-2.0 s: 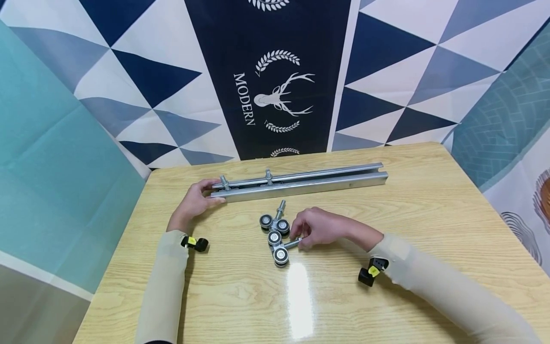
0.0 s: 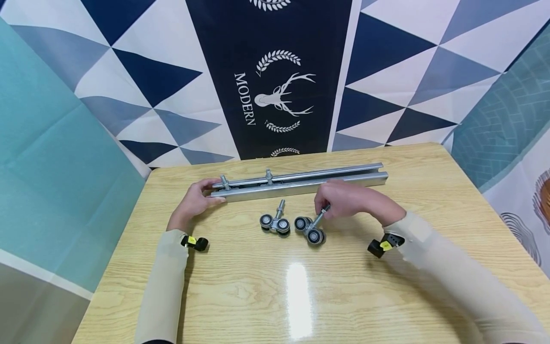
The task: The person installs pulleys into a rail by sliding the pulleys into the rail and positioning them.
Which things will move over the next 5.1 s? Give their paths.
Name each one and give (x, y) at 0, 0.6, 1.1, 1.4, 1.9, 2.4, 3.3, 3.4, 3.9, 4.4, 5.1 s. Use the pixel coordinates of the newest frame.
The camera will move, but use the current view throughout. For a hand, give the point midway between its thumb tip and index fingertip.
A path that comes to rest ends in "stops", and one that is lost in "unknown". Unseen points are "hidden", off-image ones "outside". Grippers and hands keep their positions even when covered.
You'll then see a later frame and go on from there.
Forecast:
silver four-wheel pulley with bolt: (310, 228) (318, 217) (319, 214) (319, 213) (319, 214) (321, 213) (341, 192) (346, 189) (374, 172) (391, 165) (401, 163)
right hand: (332, 217) (326, 213) (318, 207) (318, 206) (324, 211) (328, 211) (353, 185) (357, 182) (387, 163) (403, 156) (411, 155)

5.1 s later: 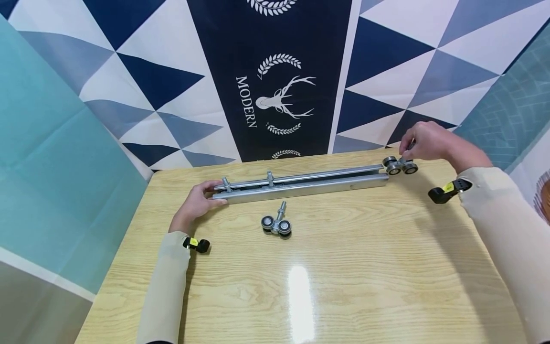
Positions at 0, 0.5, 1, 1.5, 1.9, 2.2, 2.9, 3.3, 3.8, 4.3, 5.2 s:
silver four-wheel pulley with bolt: (400, 164) (398, 175) (396, 174) (389, 175) (385, 174) (380, 174) (368, 173) (368, 173) (360, 174) (345, 176) (322, 178)
right hand: (411, 156) (407, 166) (402, 167) (397, 168) (392, 168) (386, 168) (376, 167) (379, 164) (370, 165) (354, 167) (329, 170)

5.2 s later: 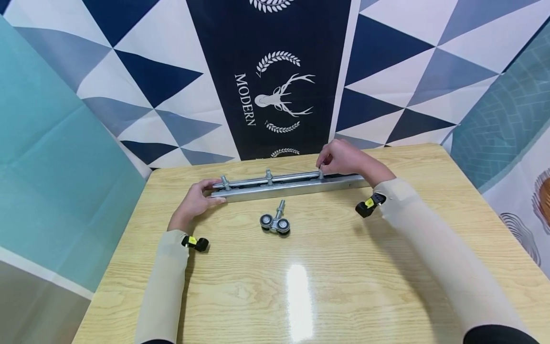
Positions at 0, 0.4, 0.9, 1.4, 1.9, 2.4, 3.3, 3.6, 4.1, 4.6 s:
right hand: (328, 169) (327, 168) (326, 169) (325, 169) (328, 168) (328, 157) (305, 181) (300, 192) (293, 206) (288, 211)

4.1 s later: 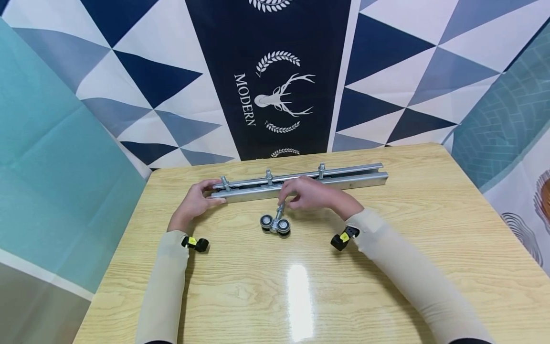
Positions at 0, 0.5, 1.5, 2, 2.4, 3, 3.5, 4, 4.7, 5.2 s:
silver four-wheel pulley with bolt: (276, 224) (276, 223) (275, 225) (276, 225) (279, 224) (284, 223) (290, 217) (290, 218) (291, 218) (298, 217)
right hand: (293, 206) (288, 211) (288, 217) (293, 218) (294, 215) (295, 212) (293, 214) (294, 214) (297, 216) (305, 214)

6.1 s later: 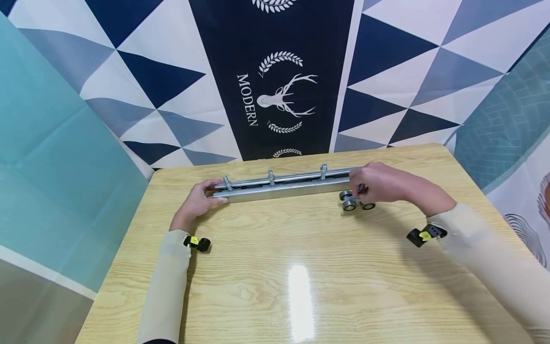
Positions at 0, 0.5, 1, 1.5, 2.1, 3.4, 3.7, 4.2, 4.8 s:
silver four-wheel pulley with bolt: (358, 200) (378, 185) (400, 165) (406, 165) (403, 171) (389, 174) (383, 173) (382, 172) (373, 172)
right hand: (367, 198) (389, 181) (414, 159) (419, 161) (415, 166) (397, 171) (390, 167) (392, 163) (382, 163)

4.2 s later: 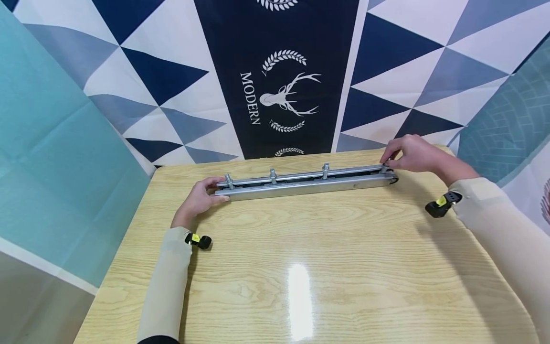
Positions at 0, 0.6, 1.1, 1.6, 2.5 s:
silver four-wheel pulley with bolt: (384, 172) (375, 172) stops
right hand: (394, 163) (385, 163) stops

